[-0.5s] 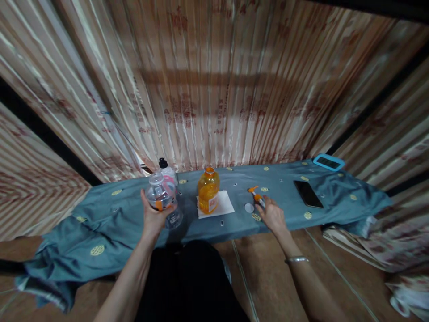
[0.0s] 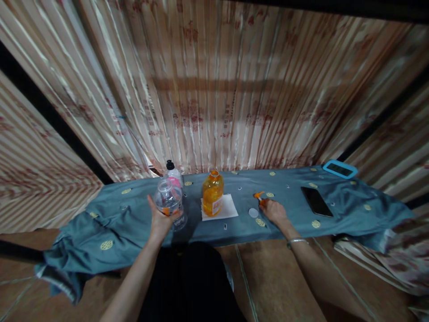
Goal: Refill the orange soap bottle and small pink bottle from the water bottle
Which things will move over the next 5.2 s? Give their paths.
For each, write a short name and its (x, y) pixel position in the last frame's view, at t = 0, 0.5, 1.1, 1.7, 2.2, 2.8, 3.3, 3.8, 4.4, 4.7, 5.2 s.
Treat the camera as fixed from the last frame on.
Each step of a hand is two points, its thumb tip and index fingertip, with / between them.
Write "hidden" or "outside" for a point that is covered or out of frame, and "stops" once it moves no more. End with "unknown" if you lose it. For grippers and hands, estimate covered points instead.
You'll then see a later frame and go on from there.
orange pump with white tube: (262, 201) (309, 226) (289, 187) (295, 143) (229, 172) (227, 175) stops
left hand: (182, 209)/(152, 192) (176, 226)/(132, 210) (220, 196)/(200, 177) (223, 201)/(204, 179) (225, 201)/(207, 179) (226, 201)/(208, 179) (225, 200)/(212, 178) stops
right hand: (258, 205)/(261, 200) (309, 223)/(309, 223) (293, 183)/(290, 183) (293, 143)/(293, 144) (222, 179)/(224, 173) (221, 182)/(219, 176) (223, 182)/(218, 177) (223, 181)/(217, 176) (215, 178)/(222, 173) (219, 179)/(218, 176) (217, 179)/(219, 177)

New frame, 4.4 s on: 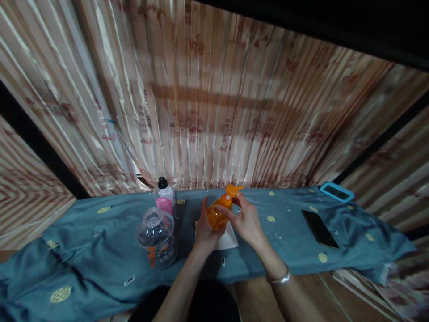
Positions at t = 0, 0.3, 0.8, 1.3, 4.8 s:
white paper tissue: (227, 238) (227, 238) (227, 238) (227, 238) (218, 201)

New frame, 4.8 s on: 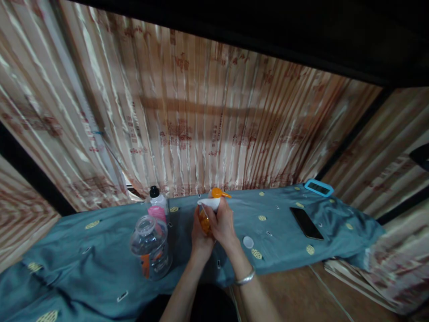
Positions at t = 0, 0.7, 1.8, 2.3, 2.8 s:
white paper tissue: (210, 205) (221, 205) (223, 206) (227, 204) (221, 212)
right hand: (205, 203)/(208, 201) (209, 197)/(207, 195) (207, 208)/(213, 197) (212, 206)/(214, 197) (220, 209)/(222, 199)

